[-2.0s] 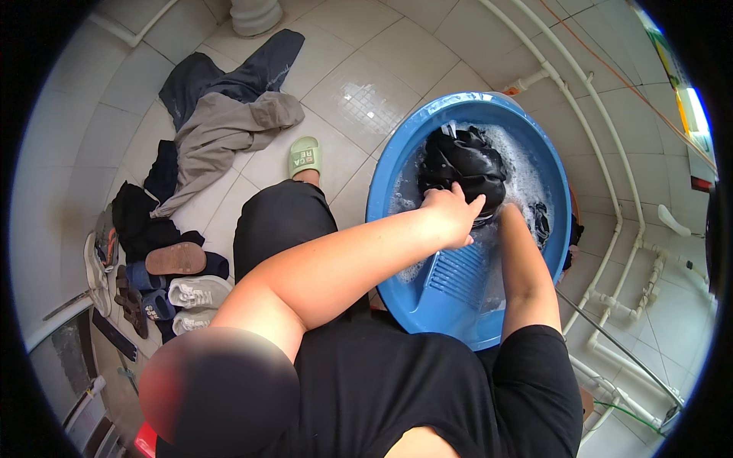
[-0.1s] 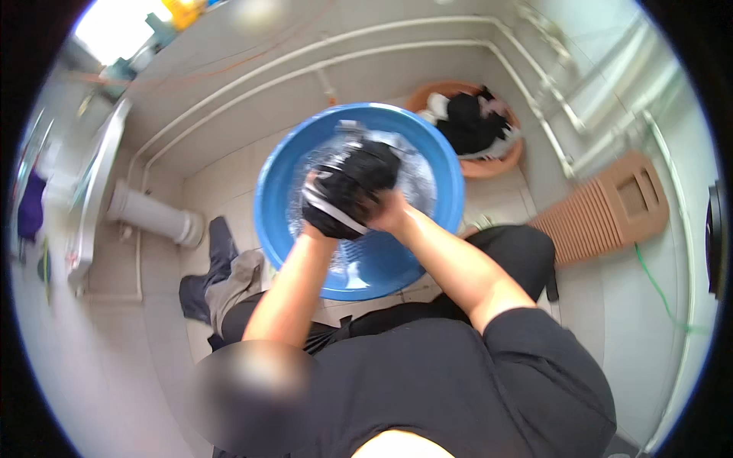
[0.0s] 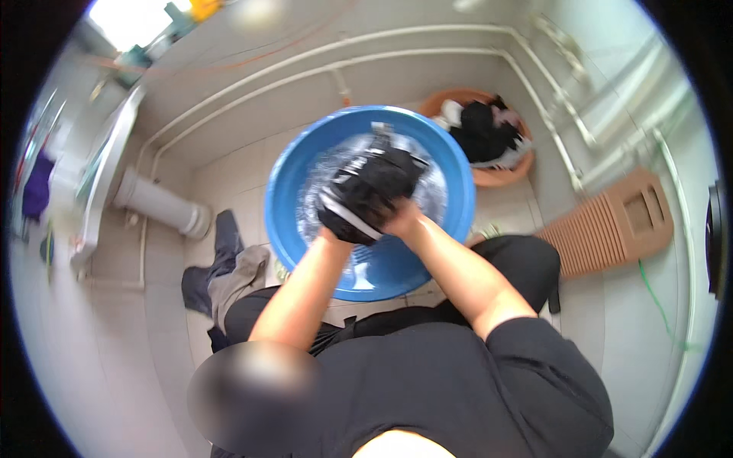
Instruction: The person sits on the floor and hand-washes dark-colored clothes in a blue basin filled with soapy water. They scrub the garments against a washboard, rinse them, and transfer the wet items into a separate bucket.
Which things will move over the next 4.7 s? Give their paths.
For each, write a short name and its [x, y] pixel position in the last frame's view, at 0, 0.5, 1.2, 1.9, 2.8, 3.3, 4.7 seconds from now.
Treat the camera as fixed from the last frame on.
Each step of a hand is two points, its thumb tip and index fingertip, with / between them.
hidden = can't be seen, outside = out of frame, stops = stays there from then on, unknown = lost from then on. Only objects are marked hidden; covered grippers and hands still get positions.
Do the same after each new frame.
black garment with white stripe: [369, 192] [384, 188] [400, 203] [410, 217] [360, 164] [386, 132] [375, 165]
small pale green basin: hidden [98, 159] [98, 159] [98, 159] [98, 159] [98, 159] [78, 169]
left hand: [365, 183]/[367, 166] [367, 204]/[358, 191] [380, 212]/[381, 198] [362, 212]/[365, 203] [284, 170]/[303, 160] [115, 175]/[116, 171] [80, 168]/[78, 177]
right hand: [385, 170]/[361, 169] [371, 179]/[360, 168] [369, 192]/[366, 192] [386, 205]/[382, 195] [326, 179]/[312, 164] [368, 148]/[356, 146] [345, 161]/[334, 156]

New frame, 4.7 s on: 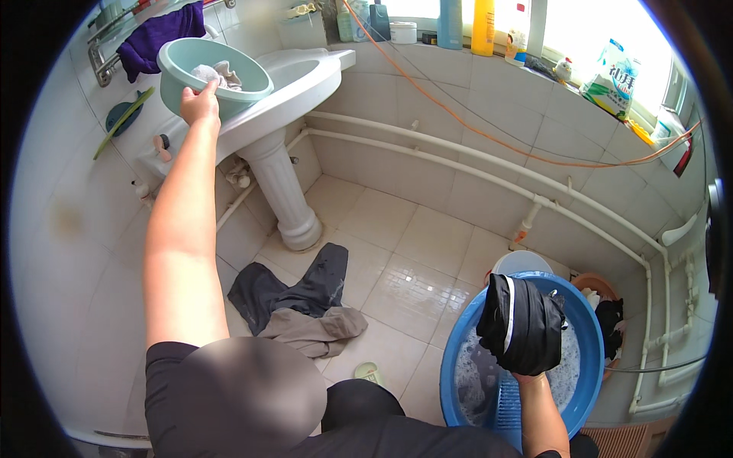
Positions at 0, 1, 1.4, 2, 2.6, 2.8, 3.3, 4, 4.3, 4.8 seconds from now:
black garment with white stripe: [522, 324] [535, 321] [526, 283] [386, 305] stops
small pale green basin: [214, 78] [264, 103] [367, 255] [384, 304] [384, 312] stops
beige trousers: [312, 330] [312, 330] [312, 330] [312, 330] [294, 348] [306, 374] [354, 348] stops
dark grey trousers: [289, 290] [289, 290] [289, 290] [289, 290] [289, 290] [289, 290] [289, 290] [266, 366] [275, 360] [557, 347]
navy blue garment: [247, 369] [247, 369] [247, 369] [247, 369] [247, 369] [247, 369] [247, 369] [253, 379] [225, 335] [489, 448]
left hand: [216, 80]/[206, 87] [252, 75]/[239, 80] [347, 288]/[338, 280] [373, 324]/[368, 322] [318, 365]/[306, 356] [340, 391]/[333, 389] [315, 346]/[304, 342] [263, 381]/[261, 380] [238, 372]/[234, 361] outside/[610, 401]
right hand: [535, 335]/[523, 319] [558, 332]/[539, 315] [549, 294]/[527, 283] [460, 311]/[455, 302] [482, 316]/[476, 313] [479, 315]/[474, 313] [470, 322]/[466, 319] [472, 330]/[468, 327] [497, 353]/[489, 350] [574, 397]/[619, 343]

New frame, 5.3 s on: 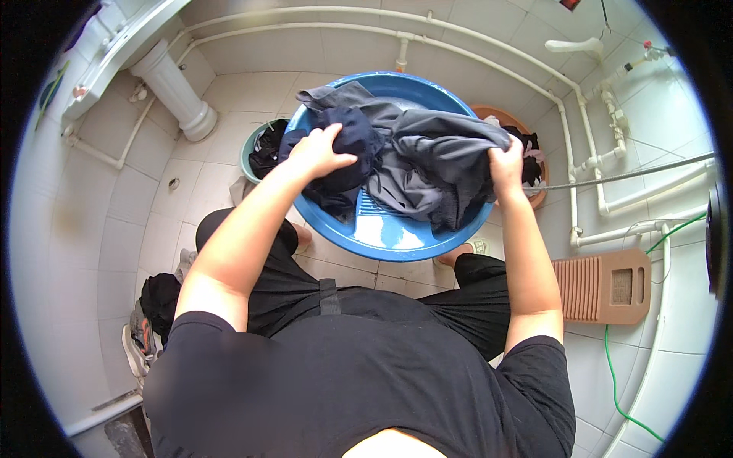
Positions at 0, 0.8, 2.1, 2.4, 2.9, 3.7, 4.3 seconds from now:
dark grey trousers: [426, 158] [394, 139] [401, 103] [438, 124] [411, 141] [403, 148] [392, 147]
navy blue garment: [338, 155] [311, 151] [324, 149] [332, 156] [333, 146] [325, 165] [330, 160]
left hand: [352, 163]/[339, 127] [344, 171]/[341, 162] [345, 39]/[344, 19] [329, 117]/[317, 95] [347, 169]/[353, 153] [355, 152]/[351, 144] [364, 130]/[381, 140]
right hand: [495, 141]/[498, 132] [426, 178]/[429, 161] [494, 95]/[485, 88] [505, 87]/[496, 83] [415, 164]/[419, 144] [429, 146]/[429, 147] [451, 106]/[437, 97]

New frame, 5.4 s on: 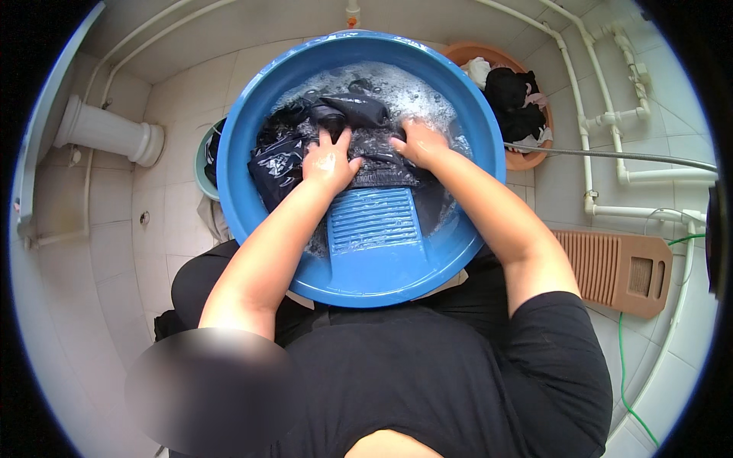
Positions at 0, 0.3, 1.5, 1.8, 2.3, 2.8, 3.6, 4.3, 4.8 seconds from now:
dark grey trousers: [366, 137] [377, 151] [415, 185] [393, 133] [392, 45] [402, 127] [384, 116] [370, 148] [354, 191]
left hand: [359, 162]/[345, 128] [343, 180]/[335, 165] [363, 177]/[370, 162] [316, 62]/[309, 41] [229, 15]/outside [354, 167]/[340, 126] [336, 130]/[323, 126] [323, 143]/[347, 138] [327, 132]/[342, 141]
right hand: [393, 142]/[404, 119] [426, 177]/[428, 158] [415, 138]/[397, 119] [470, 123]/[475, 67] [450, 64]/[422, 65] [430, 135]/[415, 113] [417, 141]/[417, 127] [463, 127]/[420, 111] [362, 177]/[367, 166]

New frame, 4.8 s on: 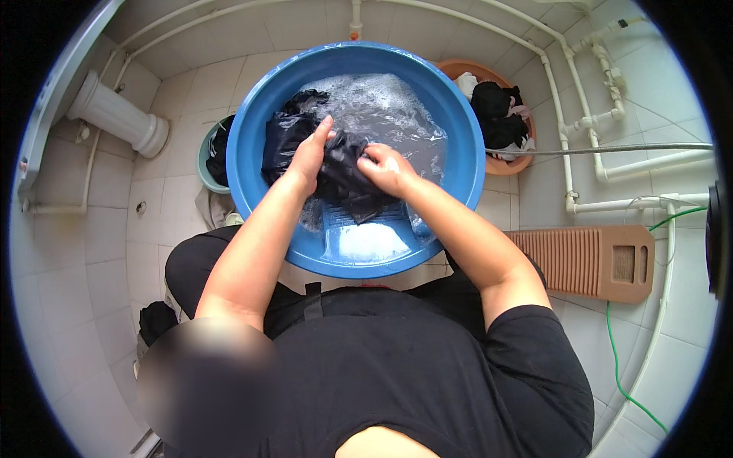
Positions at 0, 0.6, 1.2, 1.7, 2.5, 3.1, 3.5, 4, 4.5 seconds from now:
dark grey trousers: [350, 177] [362, 187] [362, 190] [361, 194] [363, 201] [365, 183] [382, 113] [379, 118] [409, 116]
left hand: [331, 123]/[342, 135] [352, 153]/[349, 156] [357, 175]/[348, 170] [363, 187]/[352, 180] [362, 185]/[354, 192] [323, 130]/[333, 146] [373, 195]/[364, 166] [378, 195]/[368, 164] [382, 190]/[370, 161]
right hand: [358, 164]/[363, 158] [366, 168]/[373, 154] [360, 189]/[371, 165] [359, 204]/[368, 177] [354, 215]/[364, 194] [367, 152]/[374, 164] [400, 146]/[409, 107] [405, 151]/[404, 136] [433, 91]/[434, 75]

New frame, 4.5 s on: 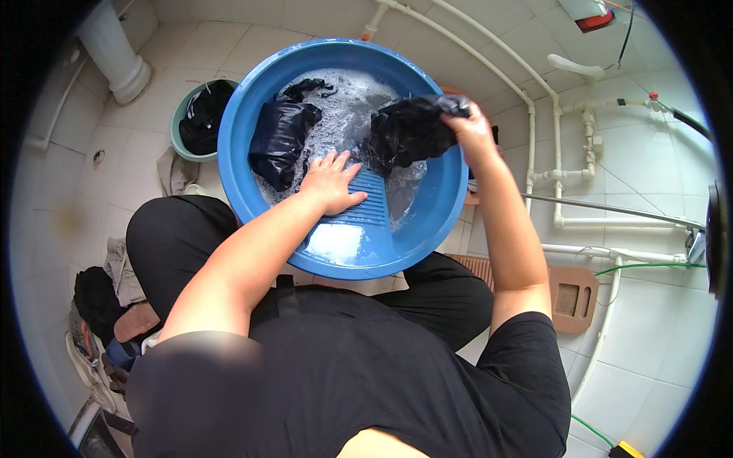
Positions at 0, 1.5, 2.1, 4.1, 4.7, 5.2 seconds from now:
dark grey trousers: [410, 132] [391, 121] [356, 168] [345, 212] [342, 218] [347, 213]
left hand: [363, 194]/[356, 163] [361, 165]/[350, 148] [337, 127]/[348, 127] [347, 187]/[342, 181] [349, 178]/[343, 170] [351, 185]/[344, 180]
right hand: [441, 116]/[445, 102] [406, 122]/[405, 107] [396, 159]/[379, 141] [351, 203]/[359, 191] [348, 198]/[356, 190] [355, 206]/[361, 198]

